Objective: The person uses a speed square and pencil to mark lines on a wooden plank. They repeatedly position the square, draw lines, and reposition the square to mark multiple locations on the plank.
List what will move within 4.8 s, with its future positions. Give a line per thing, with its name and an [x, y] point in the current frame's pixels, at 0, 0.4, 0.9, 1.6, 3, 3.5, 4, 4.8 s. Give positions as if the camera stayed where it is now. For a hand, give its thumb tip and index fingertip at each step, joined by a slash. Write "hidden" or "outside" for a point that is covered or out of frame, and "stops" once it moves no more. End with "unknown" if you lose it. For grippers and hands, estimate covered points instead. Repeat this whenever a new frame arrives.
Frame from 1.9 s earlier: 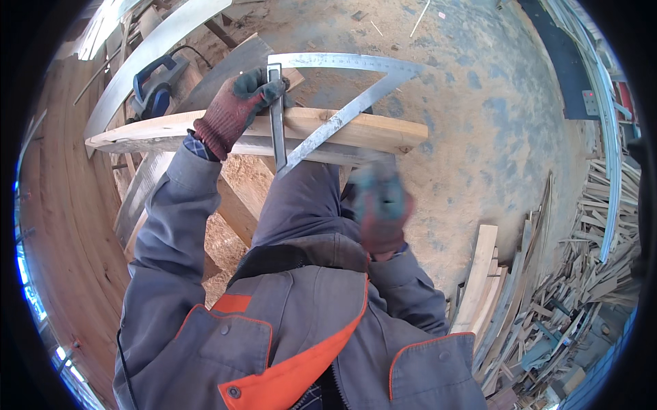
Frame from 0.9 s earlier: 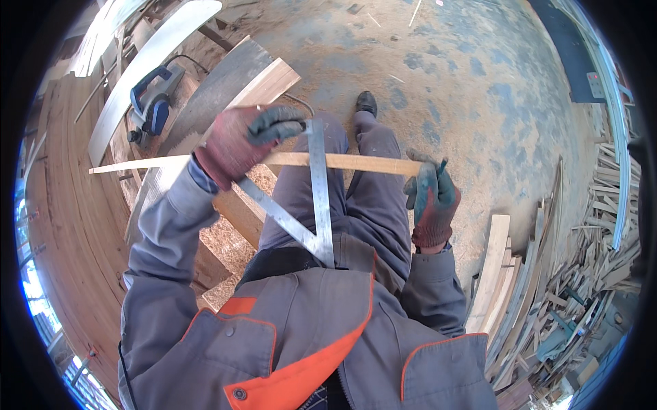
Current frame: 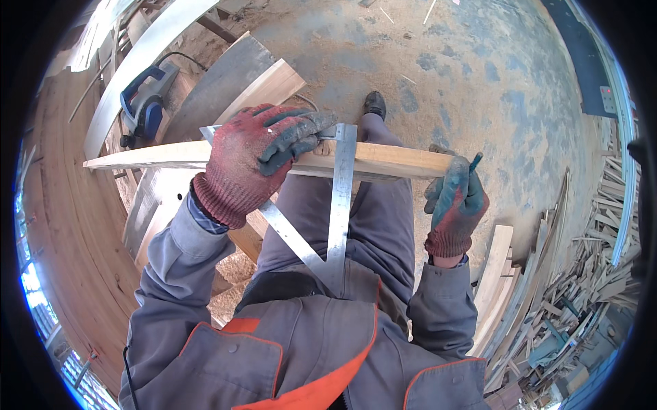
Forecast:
metal triangular speed square: [282, 228] [309, 223] [330, 217] [329, 232] [318, 201] [320, 192] stops
teal pencil: [475, 162] [474, 159] hidden hidden [436, 197] [427, 184] [423, 191] [488, 217]
tapered two-tone wooden plank: [293, 159] [284, 151] [288, 143] [294, 139] [274, 147] [248, 152] stops
left hand: [286, 149]/[304, 117] [298, 168]/[320, 141] [304, 195]/[331, 162] [311, 201]/[343, 165] [333, 148]/[340, 109] [336, 146]/[346, 106] [336, 143]/[349, 104] [342, 149]/[345, 103]
right hand: [452, 165]/[443, 164] [460, 159]/[444, 148] [459, 182]/[442, 163] [457, 187]/[439, 166] [413, 193]/[432, 167] [408, 173]/[414, 149] [402, 180]/[412, 153] [464, 188]/[474, 165]

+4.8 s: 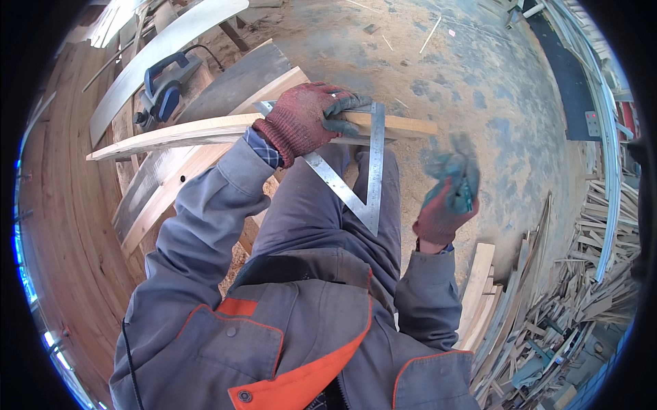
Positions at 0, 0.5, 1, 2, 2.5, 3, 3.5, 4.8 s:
metal triangular speed square: [324, 172] [278, 158] [280, 142] [286, 185] [221, 156] hidden hidden hidden
teal pencil: [467, 192] [424, 110] [413, 149] [392, 212] [418, 195] [462, 166] [435, 150] [433, 147]
tapered two-tone wooden plank: [269, 129] [280, 130] [276, 146] [286, 189] [282, 162] [274, 136] stops
left hand: [347, 134]/[353, 99] [285, 121]/[295, 91] [278, 103]/[289, 79] [252, 159]/[246, 137] [309, 183]/[317, 143] [308, 138]/[320, 110] [310, 141]/[324, 113] [312, 144]/[327, 113]
right hand: [446, 166]/[453, 151] [428, 127]/[425, 117] [433, 135]/[425, 133] [390, 241]/[384, 221] [410, 192]/[404, 168] [432, 132]/[426, 119] [403, 138]/[397, 129] [403, 137]/[395, 125]

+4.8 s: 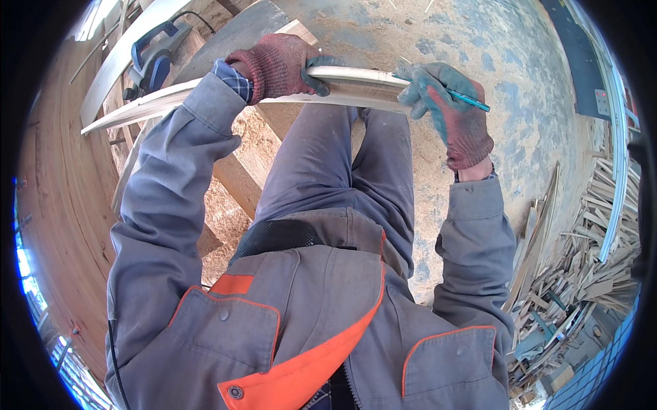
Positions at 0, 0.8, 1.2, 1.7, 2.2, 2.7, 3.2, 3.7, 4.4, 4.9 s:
metal triangular speed square: hidden [277, 114] [268, 135] [279, 120] [377, 123] [374, 135] [366, 130] [365, 122] [377, 120] [376, 115]
teal pencil: [455, 95] [437, 161] [428, 186] [442, 168] [424, 175] [407, 181] [409, 184] [408, 179] [405, 167] [402, 164]
tapered two-tone wooden plank: [277, 87] [284, 130] [286, 140] [284, 125] [295, 123] stops
left hand: [317, 94]/[333, 61] [295, 157]/[323, 134] [304, 179]/[325, 158] [319, 158]/[336, 141] [334, 75]/[326, 55] [325, 160]/[335, 125] [326, 165]/[331, 126] [333, 169]/[329, 128] [356, 163]/[346, 122] [356, 163]/[345, 120]
right hand: [421, 82]/[411, 70] [413, 151]/[403, 146] [402, 176]/[389, 175] [446, 153]/[428, 146] [428, 177]/[411, 159] [396, 176]/[395, 167] [391, 174]/[395, 172] [387, 169]/[393, 171] [390, 158]/[392, 163] [386, 159]/[391, 161]

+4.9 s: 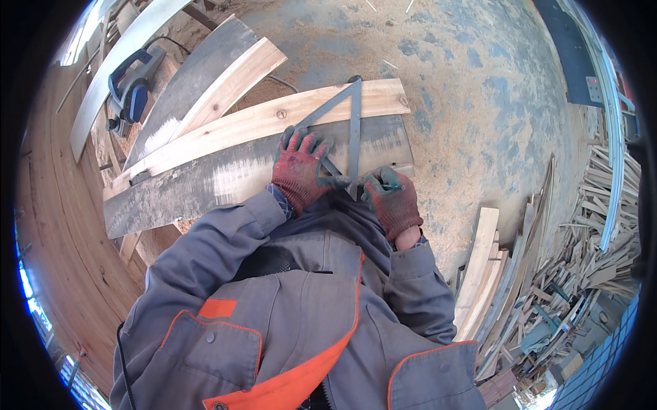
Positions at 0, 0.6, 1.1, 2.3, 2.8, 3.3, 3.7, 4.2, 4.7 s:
metal triangular speed square: [354, 135] [356, 139] [360, 141] [363, 148] [363, 148] [362, 156] [359, 156] [358, 153] [357, 148]
teal pencil: [382, 187] [384, 210] hidden hidden hidden hidden [394, 131] [381, 124] [377, 207]
left hand: [336, 186]/[323, 142] [341, 196]/[348, 157] [313, 163]/[339, 156] [290, 168]/[322, 156] [293, 169]/[323, 161] [300, 177]/[323, 166] [325, 188]/[339, 172] [332, 198]/[343, 173] [329, 201]/[342, 169]
right hand: [365, 183]/[371, 184] [365, 206]/[369, 197] [378, 237]/[370, 225] [368, 219]/[362, 198] [372, 233]/[365, 213] [372, 207]/[370, 196] [384, 124]/[387, 110] [369, 118]/[375, 104] [363, 207]/[365, 191]

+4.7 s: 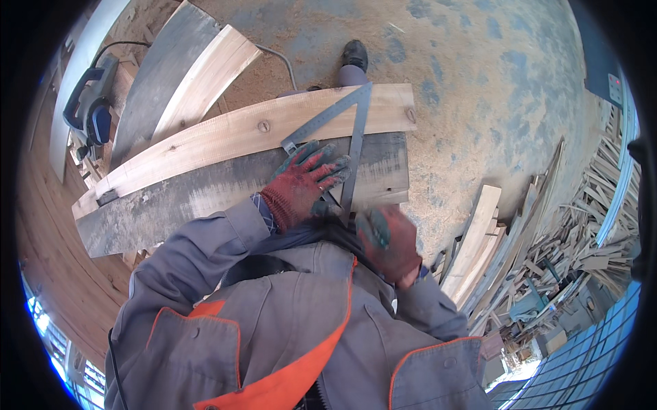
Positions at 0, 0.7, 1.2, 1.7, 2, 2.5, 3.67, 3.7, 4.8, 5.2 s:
metal triangular speed square: [355, 149] [306, 153] [295, 212] [305, 174] [314, 180] [404, 199] [426, 179] [424, 181] [344, 196] [361, 289]
teal pencil: [375, 232] [440, 231] [515, 228] hidden hidden hidden hidden hidden [421, 136] [445, 130]
tapered two-tone wooden plank: [257, 159] [256, 163] [264, 221] [249, 173] [245, 173] [254, 184] [254, 184] [254, 184] [252, 143] [256, 136]
left hand: [322, 212]/[337, 174] [297, 227]/[307, 206] [293, 242]/[311, 231] [289, 235]/[293, 213] [299, 228]/[296, 208] [407, 269]/[418, 245] [367, 211]/[371, 195] [360, 205]/[365, 192] [268, 175]/[301, 182] [319, 248]/[334, 249]
right hand: [360, 231]/[362, 212] [445, 68]/[439, 80] [532, 180]/[505, 159] [444, 78]/[442, 87] [477, 141]/[478, 126] [450, 215]/[447, 202] [448, 257]/[450, 229] [439, 262]/[442, 235] [440, 141]/[419, 150] [448, 152]/[433, 146]

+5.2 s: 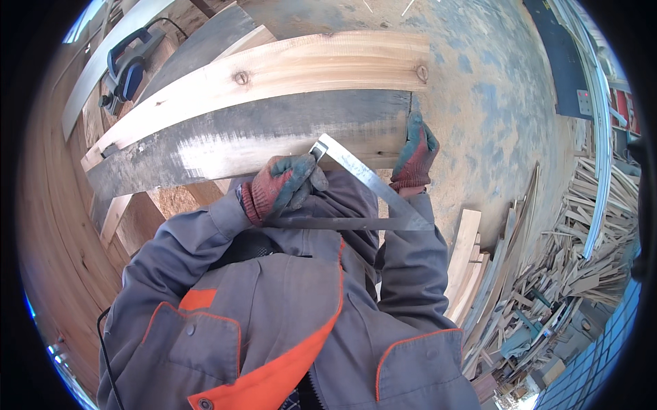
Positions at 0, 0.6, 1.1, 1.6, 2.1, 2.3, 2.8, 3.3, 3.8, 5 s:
metal triangular speed square: [344, 223] [408, 185] [406, 222] [410, 203] [409, 199] [407, 201] [412, 195] [410, 193] [410, 284] [367, 174]
teal pencil: [411, 105] hidden hidden hidden hidden hidden hidden hidden hidden [450, 205]
tapered two-tone wooden plank: [262, 108] [262, 108] [265, 109] [262, 111] [274, 110] [274, 108] [274, 106] [277, 106] [261, 113] [189, 147]
left hand: [307, 163]/[319, 184] [350, 130]/[364, 155] [368, 153]/[378, 186] [357, 143]/[373, 164] [356, 136]/[371, 162] [354, 139]/[367, 162] [350, 142]/[368, 160] [351, 143]/[367, 160] [390, 235]/[397, 238] [342, 184]/[344, 169]
right hand: [415, 120]/[403, 121] [419, 139]/[415, 129] [429, 138]/[420, 129] [432, 139]/[418, 131] [422, 145]/[415, 140] [413, 149]/[412, 140] [409, 150]/[413, 142] [416, 149]/[411, 141] [409, 137]/[402, 134] [442, 189]/[458, 166]

